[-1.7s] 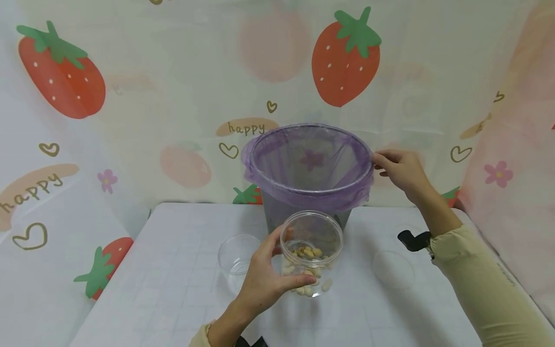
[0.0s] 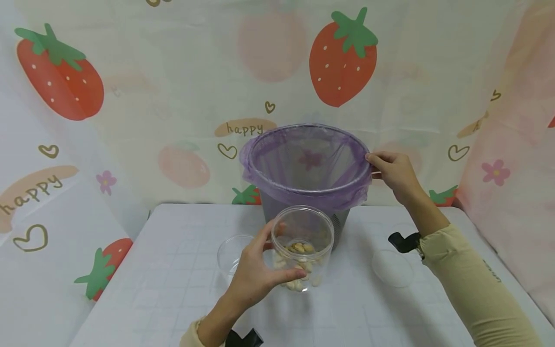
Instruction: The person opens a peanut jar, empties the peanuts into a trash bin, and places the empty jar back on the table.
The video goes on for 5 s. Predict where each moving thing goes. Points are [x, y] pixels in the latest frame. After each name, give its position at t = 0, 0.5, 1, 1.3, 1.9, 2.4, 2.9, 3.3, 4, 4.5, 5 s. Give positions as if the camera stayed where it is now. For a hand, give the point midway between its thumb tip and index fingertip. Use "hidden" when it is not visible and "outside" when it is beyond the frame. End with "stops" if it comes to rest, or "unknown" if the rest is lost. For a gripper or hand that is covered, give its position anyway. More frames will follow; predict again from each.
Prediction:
clear plastic peanut jar: [302, 248] [266, 226] [228, 190] [219, 160] [217, 130] [226, 127] [231, 130] [231, 130] [232, 130] stops
peanuts in shells: [300, 264] [266, 244] [228, 211] [220, 181] [208, 147] [218, 139] [226, 144] [227, 145] [229, 144] [236, 142] [240, 142]
left hand: [290, 237] [258, 216] [222, 182] [217, 155] [218, 131] [228, 131] [236, 135] [236, 137] [240, 136] stops

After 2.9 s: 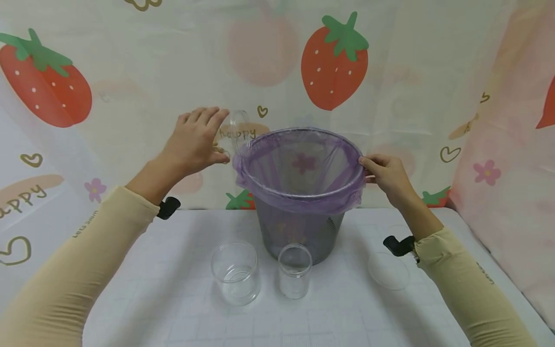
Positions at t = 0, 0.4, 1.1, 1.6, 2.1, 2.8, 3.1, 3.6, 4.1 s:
clear plastic peanut jar: [223, 134] [223, 135] [224, 135] [227, 134] [228, 133] [230, 132] [231, 132] stops
peanuts in shells: [218, 148] [219, 149] [221, 148] [228, 147] [232, 147] [237, 147] stops
left hand: [228, 139] [229, 141] [232, 140] [236, 141] [237, 141] [241, 140] stops

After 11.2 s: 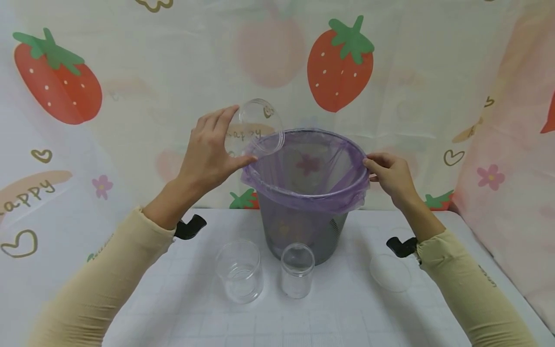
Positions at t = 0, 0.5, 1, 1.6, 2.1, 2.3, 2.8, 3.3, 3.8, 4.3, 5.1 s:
clear plastic peanut jar: [250, 130] [250, 133] [252, 143] [258, 157] [273, 171] [280, 178] [303, 203] [322, 222] [340, 236] [349, 246] [353, 255]
left hand: [246, 138] [242, 142] [243, 145] [249, 158] [259, 175] [266, 182] [286, 204] [305, 228] [321, 239] [332, 249] [340, 251]

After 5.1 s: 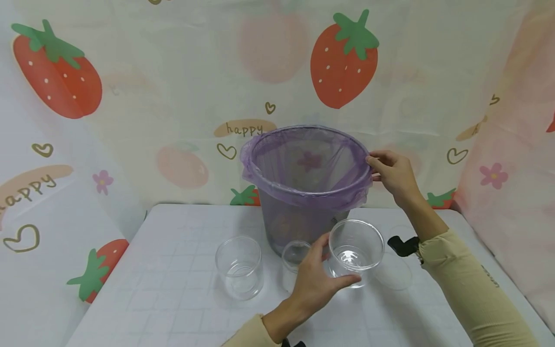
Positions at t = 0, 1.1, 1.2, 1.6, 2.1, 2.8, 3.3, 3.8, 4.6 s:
clear plastic peanut jar: [354, 254] [357, 266] stops
right hand: [357, 158] [357, 158] [358, 158] [357, 158] [358, 158] [358, 160] [363, 164] [374, 174] unknown

